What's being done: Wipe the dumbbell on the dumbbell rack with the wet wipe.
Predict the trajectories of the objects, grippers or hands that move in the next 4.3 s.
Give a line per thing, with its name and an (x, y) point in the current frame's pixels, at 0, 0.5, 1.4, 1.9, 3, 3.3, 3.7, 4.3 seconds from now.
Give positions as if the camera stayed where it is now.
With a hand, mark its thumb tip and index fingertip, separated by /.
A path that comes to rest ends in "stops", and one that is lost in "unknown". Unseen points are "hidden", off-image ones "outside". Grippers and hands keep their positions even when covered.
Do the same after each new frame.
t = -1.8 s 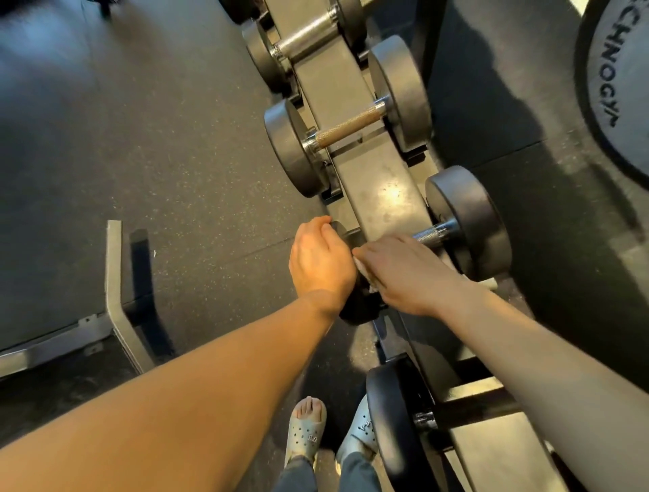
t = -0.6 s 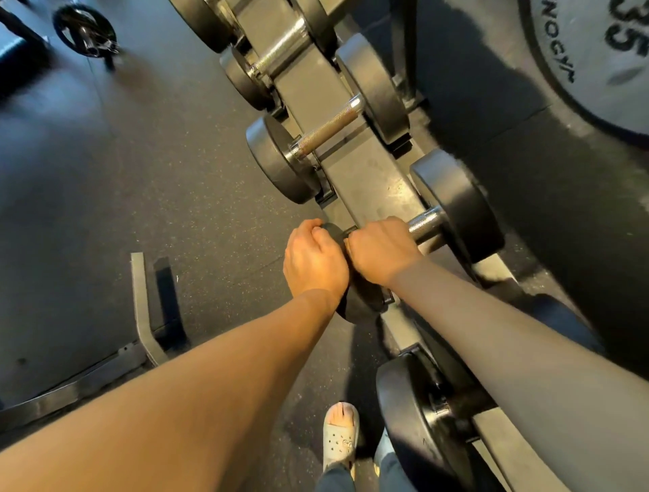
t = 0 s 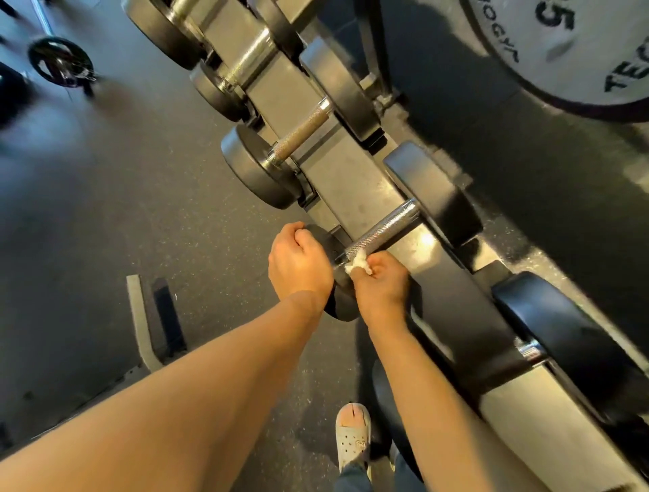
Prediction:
white wet wipe: (358, 263) (359, 264) (365, 242) (346, 248) (364, 209) (386, 209) (371, 224) (404, 217)
left hand: (294, 233)/(303, 223) (295, 232)/(302, 222) (296, 231)/(303, 223) (295, 231)/(302, 222) (356, 212)/(365, 206) (396, 207)/(388, 210) (375, 225)/(357, 231) (402, 201)/(395, 221)
right hand: (352, 266)/(356, 268) (353, 268)/(352, 279) (361, 251)/(358, 262) (352, 259)/(357, 277) (358, 222)/(352, 237) (426, 201)/(413, 208) (429, 141)/(427, 170) (450, 150)/(434, 175)

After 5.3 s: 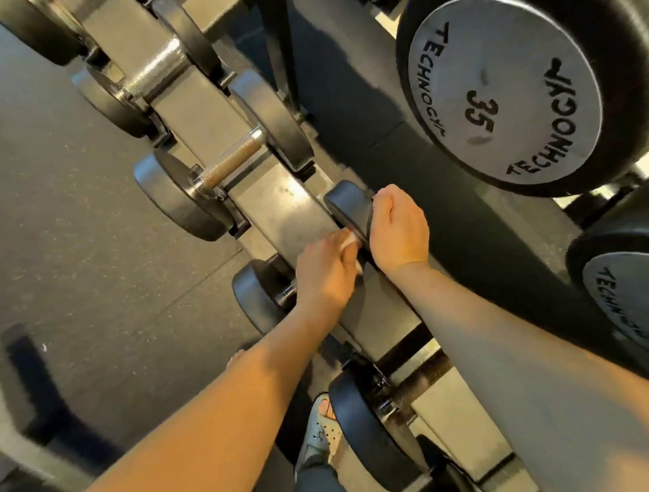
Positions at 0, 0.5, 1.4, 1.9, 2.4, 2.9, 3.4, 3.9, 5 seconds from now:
white wet wipe: (351, 243) (341, 267) (349, 278) (341, 236) (335, 252) (313, 267) (354, 260) (318, 291) (310, 294)
left hand: (350, 241)/(358, 252) (339, 232)/(352, 244) (346, 232)/(348, 240) (347, 235)/(343, 246) (335, 250)/(323, 253) (321, 264)/(302, 263) (277, 247)/(286, 237) (258, 265)/(257, 254) (258, 268)/(259, 254)
right hand: (384, 191)/(371, 215) (384, 192)/(374, 217) (382, 191)/(372, 217) (382, 191)/(372, 217) (381, 193)/(372, 220) (387, 198)/(381, 207) (358, 258)/(359, 253) (308, 292)/(304, 317) (309, 294)/(304, 298)

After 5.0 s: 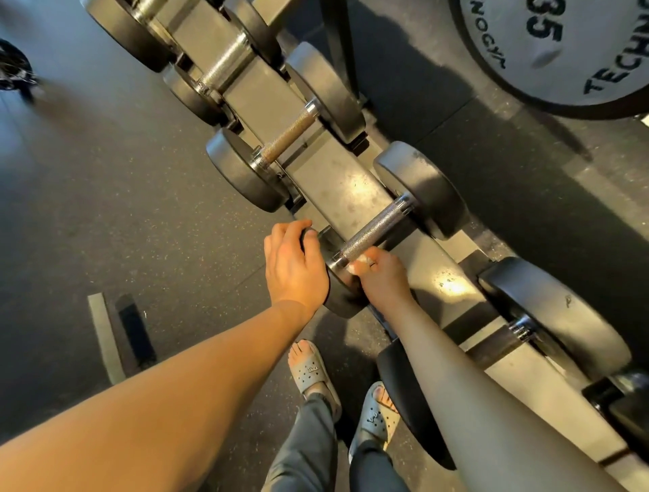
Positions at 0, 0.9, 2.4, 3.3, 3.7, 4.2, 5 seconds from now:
white wet wipe: (360, 264) (402, 223) (337, 259) (372, 238) (367, 253) (329, 241) (276, 156)
left hand: (308, 230)/(310, 221) (308, 231)/(311, 223) (307, 229)/(312, 225) (308, 232)/(314, 224) (308, 232)/(313, 227) (309, 231)/(315, 228) (198, 129)/(209, 133)
right hand: (359, 263)/(354, 267) (400, 215)/(387, 206) (344, 260)/(344, 261) (371, 247)/(372, 253) (365, 255)/(365, 249) (334, 237)/(345, 239) (278, 149)/(278, 138)

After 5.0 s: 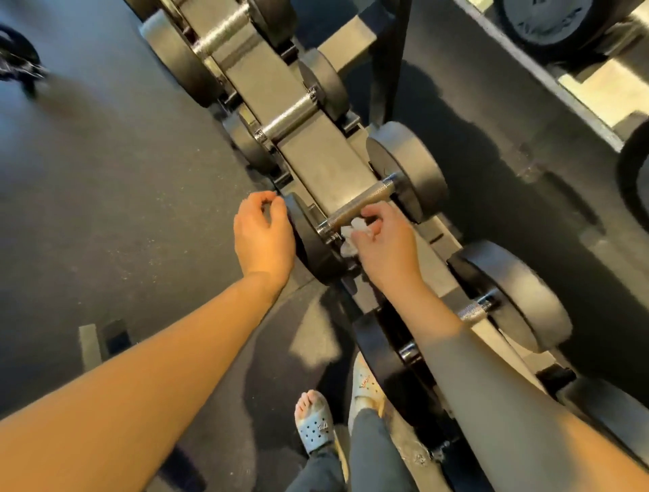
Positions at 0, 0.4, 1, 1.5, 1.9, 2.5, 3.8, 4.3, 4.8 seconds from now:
white wet wipe: (353, 235) (319, 223) (333, 230) (344, 236) (327, 225) (335, 219) (384, 198) (356, 225) (332, 225)
left hand: (274, 199)/(281, 200) (285, 190)/(301, 187) (286, 190)/(290, 188) (287, 195)/(291, 190) (285, 195)/(288, 188) (286, 193)/(291, 188) stops
right hand: (356, 228)/(357, 216) (318, 218)/(319, 228) (314, 221)/(318, 220) (319, 224)/(331, 234) (316, 217)/(331, 224) (346, 231)/(346, 220) (387, 199)/(375, 204) (356, 225)/(346, 232) (335, 227)/(335, 241)

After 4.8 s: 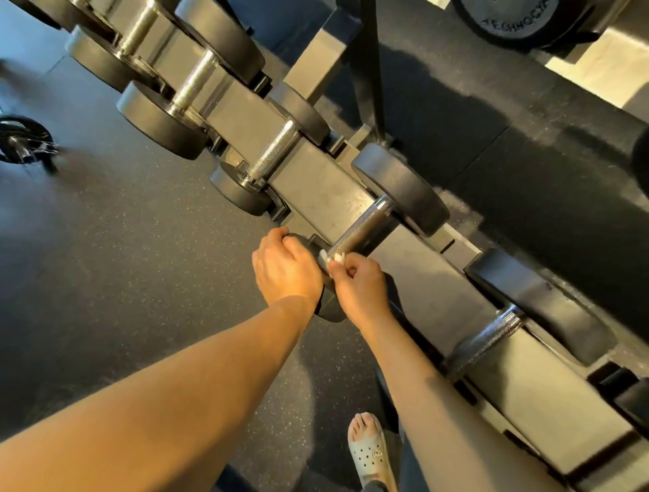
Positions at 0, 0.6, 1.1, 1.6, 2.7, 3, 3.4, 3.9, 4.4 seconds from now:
white wet wipe: (333, 260) (353, 213) hidden hidden hidden (375, 206) (386, 207) (386, 211) hidden
left hand: (281, 238)/(288, 230) (344, 200)/(351, 201) (338, 233)/(337, 234) (333, 233)/(327, 231) (353, 206)/(350, 221) (377, 206)/(377, 192) (373, 196)/(386, 213) (368, 194)/(385, 207) (362, 204)/(358, 205)
right hand: (337, 260)/(339, 277) (377, 204)/(359, 209) (371, 141)/(368, 140) (370, 144)/(369, 140) (371, 142)/(368, 141) stops

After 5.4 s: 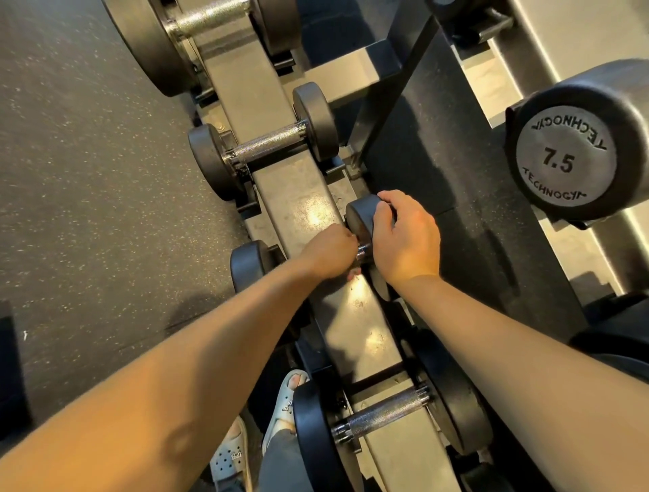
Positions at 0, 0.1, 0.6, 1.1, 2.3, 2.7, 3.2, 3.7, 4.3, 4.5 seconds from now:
white wet wipe: hidden hidden hidden hidden hidden (336, 267) (310, 259) hidden hidden hidden
left hand: (350, 240)/(355, 257) (349, 256)/(355, 274) (359, 258)/(363, 258) (344, 232)/(345, 248) (363, 275)/(364, 258) (327, 257)/(325, 257) (303, 258)/(298, 256) (295, 280)/(283, 269) (306, 279)/(310, 270) (325, 286)/(331, 288)
right hand: (385, 201)/(381, 187) (387, 202)/(383, 188) (386, 202)/(381, 188) (384, 200)/(377, 190) (385, 199)/(376, 193) (384, 200)/(377, 195) (387, 198)/(379, 194) (388, 199)/(379, 219) stops

